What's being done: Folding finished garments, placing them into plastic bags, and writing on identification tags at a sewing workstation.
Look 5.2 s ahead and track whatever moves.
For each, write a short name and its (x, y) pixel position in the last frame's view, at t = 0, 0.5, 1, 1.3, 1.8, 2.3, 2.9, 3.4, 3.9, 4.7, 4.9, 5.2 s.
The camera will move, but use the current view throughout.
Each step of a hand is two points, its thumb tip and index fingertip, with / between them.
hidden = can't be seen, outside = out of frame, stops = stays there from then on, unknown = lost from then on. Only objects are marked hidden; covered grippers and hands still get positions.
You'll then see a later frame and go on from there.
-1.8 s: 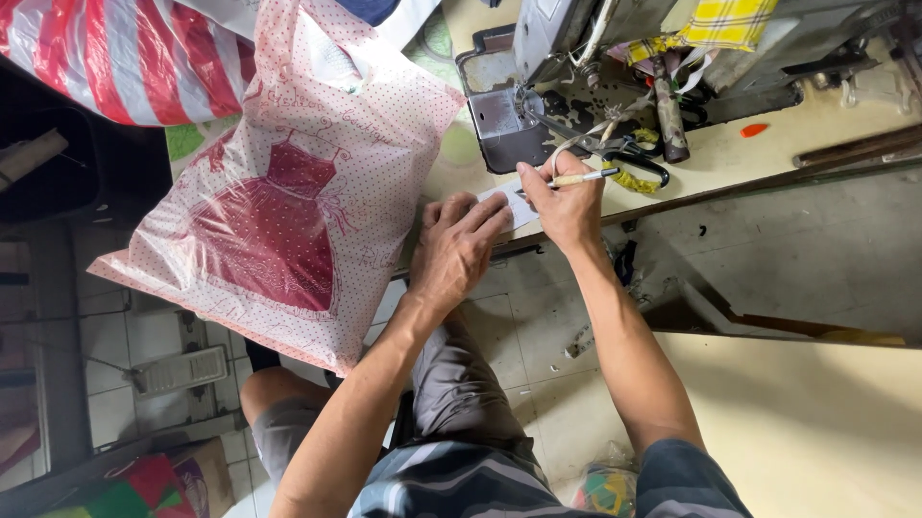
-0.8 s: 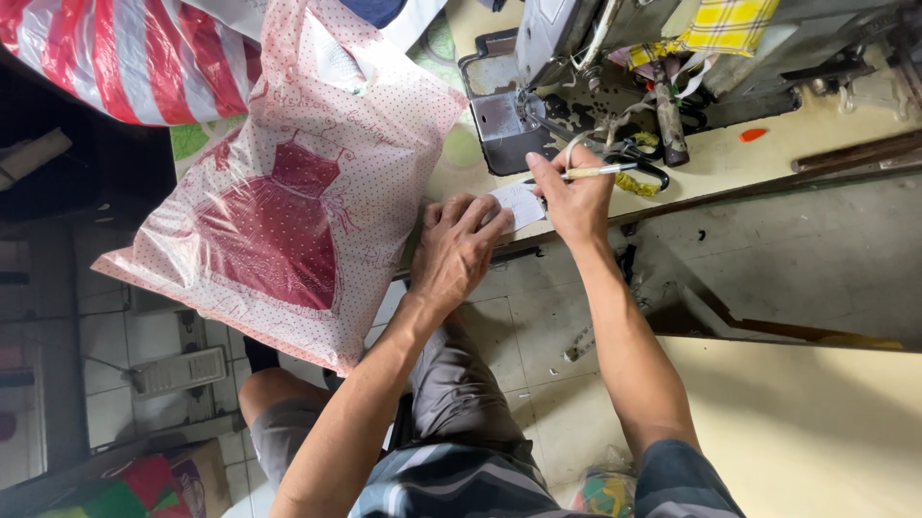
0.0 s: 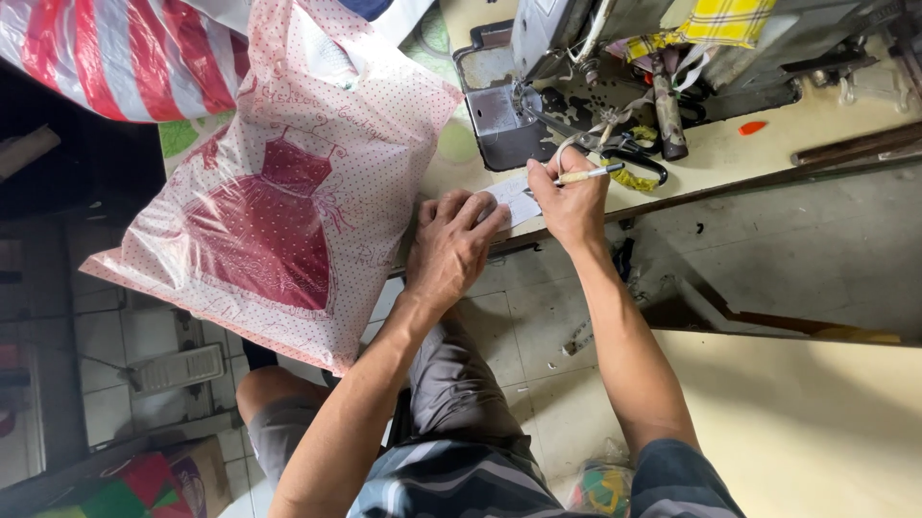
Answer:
cream ballpoint pen: (575, 177) (576, 173) (571, 173) (573, 173) (575, 174) (576, 181) (573, 183) (572, 182) (573, 183) (574, 171) (581, 132) (592, 125)
left hand: (493, 227)/(505, 217) (493, 230)/(506, 217) (495, 227)/(507, 217) (496, 231)/(505, 219) (495, 228)/(505, 218) (495, 229)/(506, 219) (496, 229)/(507, 219) (498, 230)/(507, 220) (497, 222)/(512, 220) (494, 231)/(507, 219) (491, 233)/(501, 222) (489, 242)/(499, 239)
right hand: (533, 161)/(543, 183) (526, 152)/(536, 178) (522, 158)/(534, 183) (527, 152)/(535, 180) (521, 158)/(532, 185) (524, 167)/(535, 196) (531, 169)/(541, 197) (535, 167)/(547, 195) (536, 165)/(550, 195) (538, 160)/(552, 186) (566, 157)/(596, 179) (607, 156)/(623, 152)

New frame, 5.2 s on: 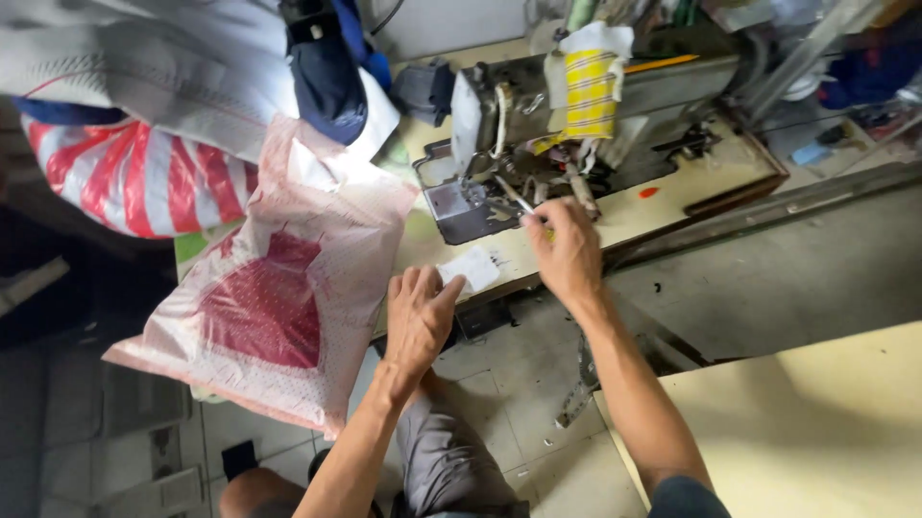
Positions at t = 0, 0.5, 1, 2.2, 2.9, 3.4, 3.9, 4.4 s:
pink dotted plastic bag with dress print: (285, 285) (285, 285) (285, 285) (285, 285) (293, 305) (299, 302) (294, 300) (285, 296)
white paper tag: (468, 270) (448, 312) (423, 338) (345, 228) (341, 233) (338, 236) (335, 231) (349, 229)
left hand: (450, 296)/(458, 293) (429, 343)/(442, 308) (403, 336)/(411, 321) (350, 193)/(348, 198) (325, 218)/(334, 221) (324, 213)/(330, 226) (320, 231)/(333, 211) (322, 217)/(328, 200)
right hand: (527, 218)/(539, 213) (616, 111)/(615, 107) (614, 76)/(612, 79) (353, 232)/(355, 234) (358, 217)/(362, 224) (349, 219)/(354, 231) (345, 221)/(351, 226) (347, 189)/(371, 173)

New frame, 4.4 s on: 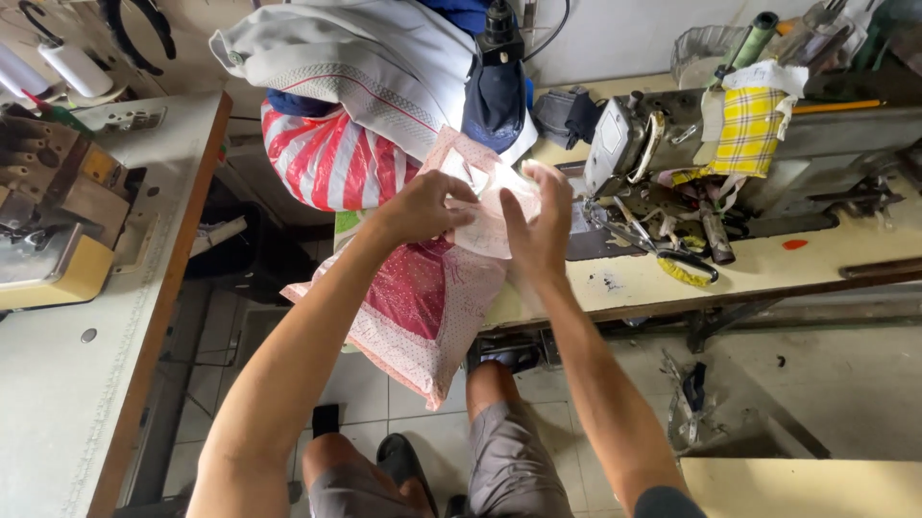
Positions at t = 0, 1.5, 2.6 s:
pink dotted plastic bag with dress print: (425, 276) (350, 391) outside
white paper tag: (484, 230) (435, 310) (330, 494)
left hand: (465, 216)/(472, 202) (322, 282)/(324, 262) (246, 442)/(253, 430)
right hand: (497, 193)/(516, 184) (391, 253)/(392, 234) (303, 393)/(287, 404)

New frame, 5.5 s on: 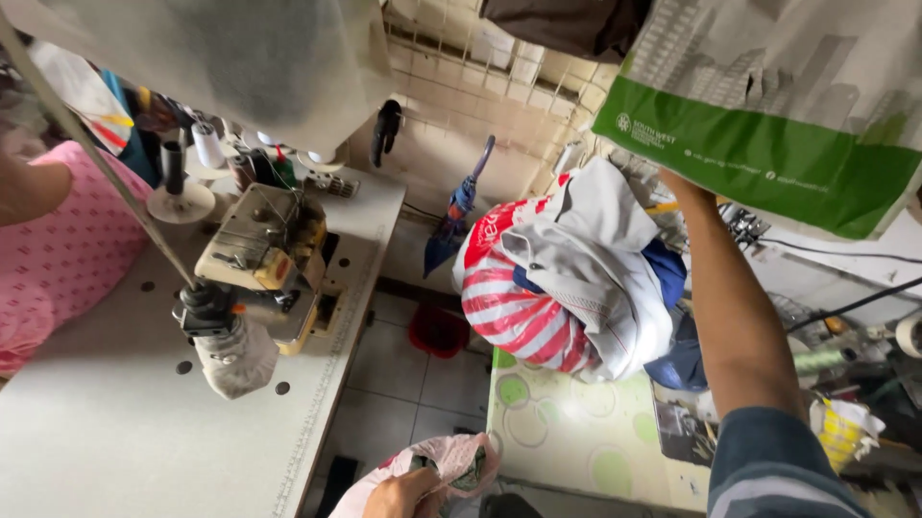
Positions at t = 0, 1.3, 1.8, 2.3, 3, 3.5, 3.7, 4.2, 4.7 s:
pink dotted plastic bag with dress print: (418, 478) (430, 475) (433, 477) (433, 470) (430, 380) (428, 371) (437, 381) (425, 372) (406, 389)
small metal hook: hidden hidden hidden hidden (532, 294) (476, 301) (470, 310) (489, 303) (470, 293)
yellow wooden ruler: (664, 207) (714, 207) (746, 231) (687, 294) hidden hidden hidden hidden hidden
left hand: (443, 493)/(439, 494) (466, 493)/(460, 502) (469, 493)/(460, 502) (470, 485)/(463, 496) (466, 370)/(477, 375) (456, 328)/(458, 333) (457, 327)/(459, 331) (443, 322)/(442, 329) (425, 310)/(429, 330)
right hand: (668, 131)/(669, 136) (665, 150)/(662, 162) (675, 160)/(667, 160) (676, 167)/(665, 166) (538, 293)/(534, 295) (483, 290)/(475, 291) (483, 309)/(469, 310) (508, 300)/(500, 299) (474, 320)/(467, 322)

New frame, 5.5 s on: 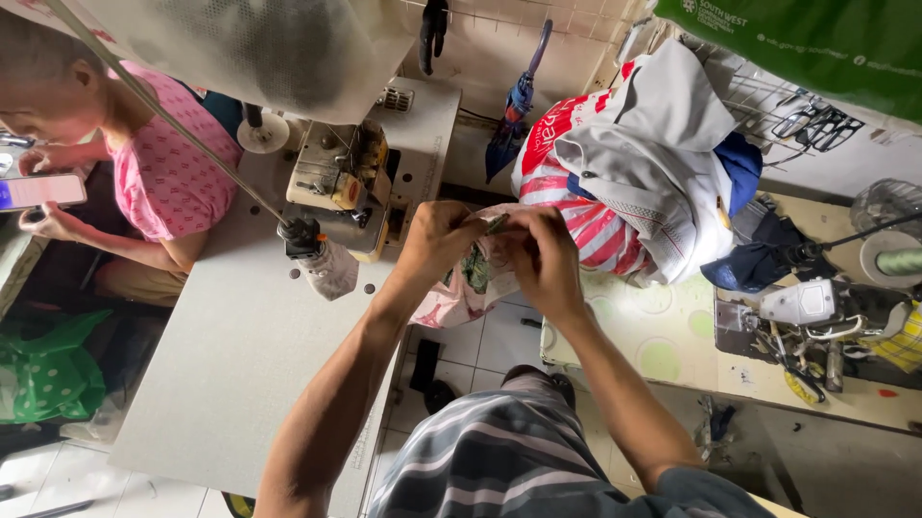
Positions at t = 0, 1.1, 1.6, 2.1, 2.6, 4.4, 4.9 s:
pink dotted plastic bag with dress print: (464, 285) (468, 289) (456, 289) (446, 271) (471, 105) hidden outside
small metal hook: (497, 220) (475, 230) (475, 240) (483, 172) outside hidden outside
left hand: (485, 226)/(478, 243) (468, 228)/(477, 238) (471, 233)/(476, 219) (467, 194)/(465, 145) (428, 183)/(431, 179) unknown
right hand: (512, 240)/(507, 224) (503, 276)/(502, 299) (478, 250)/(479, 277) (482, 198)/(480, 205) outside/(496, 21) outside outside

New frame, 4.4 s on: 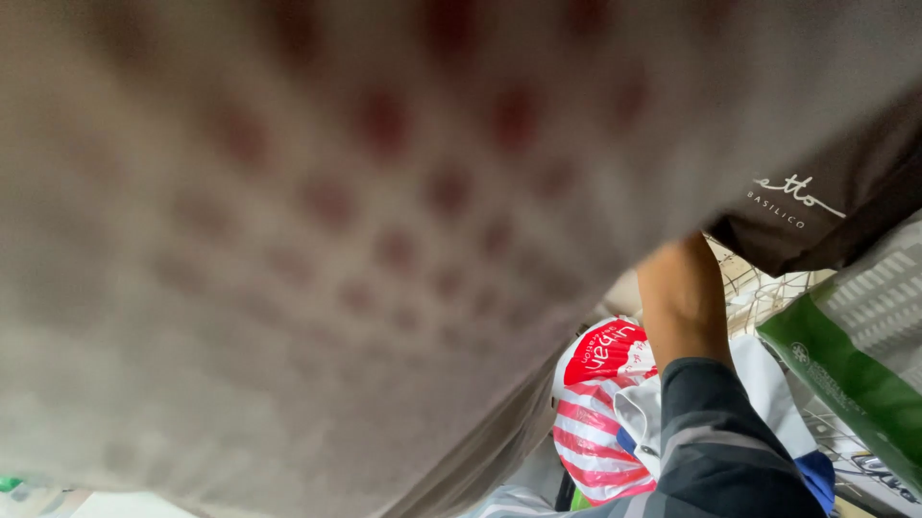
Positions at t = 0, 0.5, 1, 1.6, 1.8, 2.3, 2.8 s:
pink dotted plastic bag with dress print: hidden (606, 213) (595, 229) (582, 250) (582, 250) hidden hidden
right hand: (643, 63)/(628, 73) (658, 74)/(643, 89) (611, 154)/(621, 165) outside outside outside outside

